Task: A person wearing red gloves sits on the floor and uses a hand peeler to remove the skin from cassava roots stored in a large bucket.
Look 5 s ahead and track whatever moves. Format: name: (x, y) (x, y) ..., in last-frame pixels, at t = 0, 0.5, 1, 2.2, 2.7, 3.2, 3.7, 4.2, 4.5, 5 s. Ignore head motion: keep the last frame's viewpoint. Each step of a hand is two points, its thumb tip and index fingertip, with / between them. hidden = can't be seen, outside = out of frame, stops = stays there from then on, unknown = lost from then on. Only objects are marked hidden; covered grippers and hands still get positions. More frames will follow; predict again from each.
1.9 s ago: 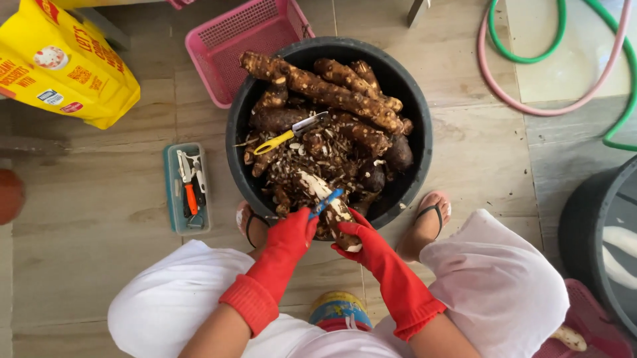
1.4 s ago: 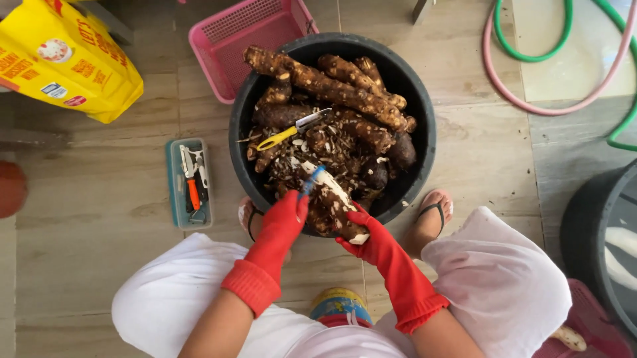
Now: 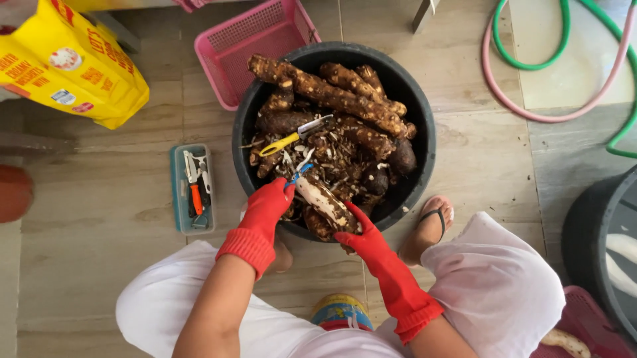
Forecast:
blue hand peeler: (298, 176) (336, 206) (282, 168) (291, 168) (293, 172) (293, 177) (294, 175) (287, 167) (333, 215) (305, 179)
left hand: (291, 184)/(284, 181) (325, 224)/(313, 225) (281, 182)/(274, 189) (289, 182)/(284, 186) (290, 188)/(286, 194) (288, 186)/(280, 190) (293, 189)/(286, 191) (284, 174)/(276, 176) (321, 230)/(310, 234) (300, 196)/(290, 201)
right hand: (334, 234)/(345, 204) (328, 231)/(343, 199) (327, 241)/(342, 207) (332, 239)/(343, 206) (333, 240)/(342, 205) (333, 248)/(342, 210) (335, 242)/(345, 208) stops

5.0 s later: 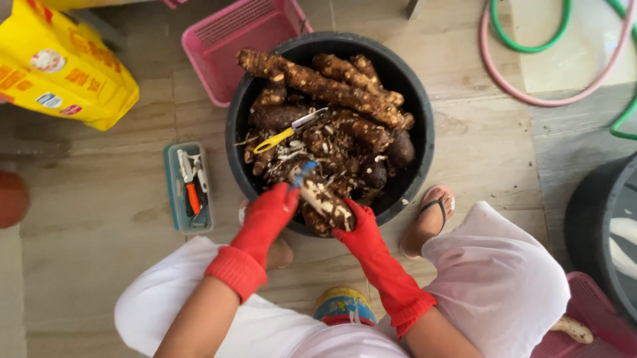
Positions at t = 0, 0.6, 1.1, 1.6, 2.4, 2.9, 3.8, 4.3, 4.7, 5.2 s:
blue hand peeler: (302, 175) (280, 167) (299, 176) (292, 171) (323, 196) (281, 159) (290, 159) (297, 173) stops
partly peeled cassava root: (326, 203) (320, 197) (324, 201) (323, 194) (325, 195) (324, 194) (325, 191) (332, 180) stops
left hand: (297, 193)/(287, 197) (280, 179)/(273, 183) (292, 186)/(284, 189) (292, 185)/(285, 191) (317, 213)/(308, 216) (281, 170)/(272, 172) (293, 177)/(290, 181) (312, 183)/(307, 184) stops
right hand: (331, 235)/(345, 199) (329, 235)/(343, 199) (330, 236)/(344, 199) (336, 232)/(345, 194) (342, 235)/(344, 195) (343, 235)/(344, 194) (335, 225)/(346, 190) (342, 216)/(355, 183) (343, 213)/(357, 179) (345, 211)/(358, 176)

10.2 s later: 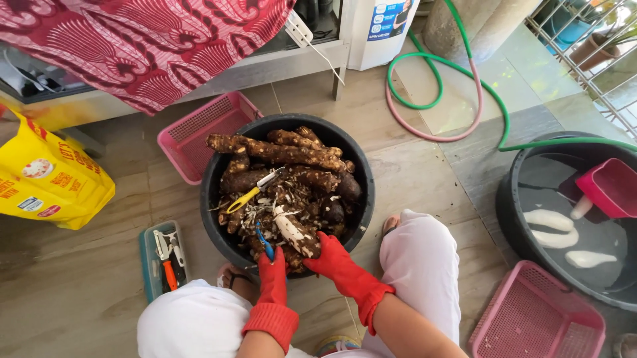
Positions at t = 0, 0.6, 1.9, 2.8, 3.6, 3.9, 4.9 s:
blue hand peeler: (265, 243) (273, 231) (283, 220) (274, 209) (276, 210) (285, 222) (308, 242)
partly peeled cassava root: (297, 234) (292, 234) (310, 241) (303, 245) (307, 244) (307, 247) (309, 237)
left hand: (280, 246)/(275, 251) (289, 230)/(288, 237) (283, 234)/(278, 227) (269, 221)/(260, 227) (271, 220)/(263, 223) (280, 238)/(274, 238) (296, 257)/(294, 249)
right hand: (302, 263)/(317, 233) (291, 275)/(307, 237) (305, 257)/(302, 235) (300, 265)/(304, 233) (291, 273)/(304, 233) (285, 272)/(298, 233) (298, 254)/(302, 238)

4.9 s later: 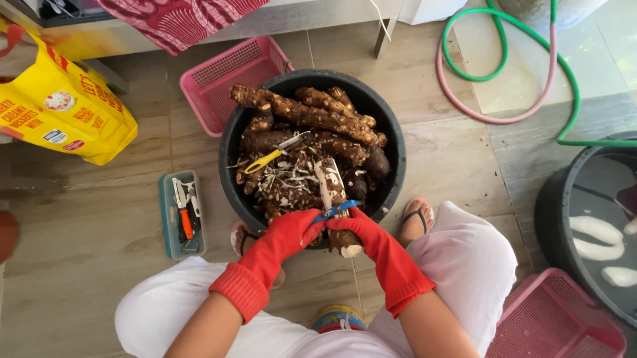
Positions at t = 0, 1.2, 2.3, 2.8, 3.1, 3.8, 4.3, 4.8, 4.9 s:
blue hand peeler: (334, 211) (292, 168) (330, 215) (322, 201) (314, 183) (305, 177) (307, 180) (302, 182) (302, 177)
left hand: (321, 227)/(319, 216) (292, 185)/(286, 183) (316, 227)/(314, 215) (316, 216)/(309, 213) (308, 198)/(300, 198) (306, 196)/(299, 195) (308, 199)/(302, 200) (301, 201)/(295, 195) (301, 195)/(294, 194)
right hand: (324, 224)/(329, 207) (309, 238)/(328, 200) (320, 229)/(327, 198) (312, 227)/(335, 199) (313, 232)/(332, 198) (307, 226)/(329, 195) (311, 224)/(328, 197) (324, 220)/(332, 197) (327, 217)/(333, 198)

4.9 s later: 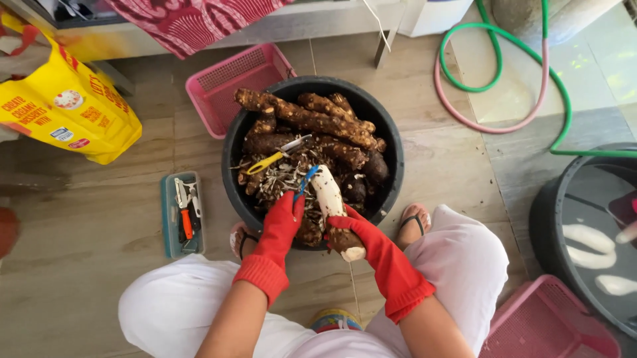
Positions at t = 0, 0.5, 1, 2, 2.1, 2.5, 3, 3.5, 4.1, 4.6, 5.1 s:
blue hand peeler: (306, 182) (336, 211) (331, 210) (305, 185) (301, 184) (311, 192) (299, 184) (319, 193) (309, 207) (323, 218) (301, 220)
partly peeled cassava root: (335, 212) (336, 203) (335, 206) (333, 212) (333, 213) (335, 213) (337, 213) (343, 210) (340, 212) (359, 184) (345, 195)
left hand: (304, 199)/(297, 198) (325, 230)/(319, 226) (323, 225)/(311, 225) (307, 203)/(300, 205) (304, 203)/(299, 202) (315, 213)/(308, 206) (307, 207)/(304, 203) (324, 216)/(321, 214) (319, 213)/(316, 213) (315, 206)/(337, 211) (300, 203)/(312, 208)
right hand: (330, 220)/(336, 203) (326, 222)/(338, 193) (317, 236)/(336, 198) (318, 234)/(333, 202) (320, 237)/(330, 205) (335, 225)/(335, 210) (345, 223)/(340, 220) (352, 212)/(339, 217) (330, 241)/(343, 203) (342, 201)/(354, 167) (358, 186)/(369, 159)

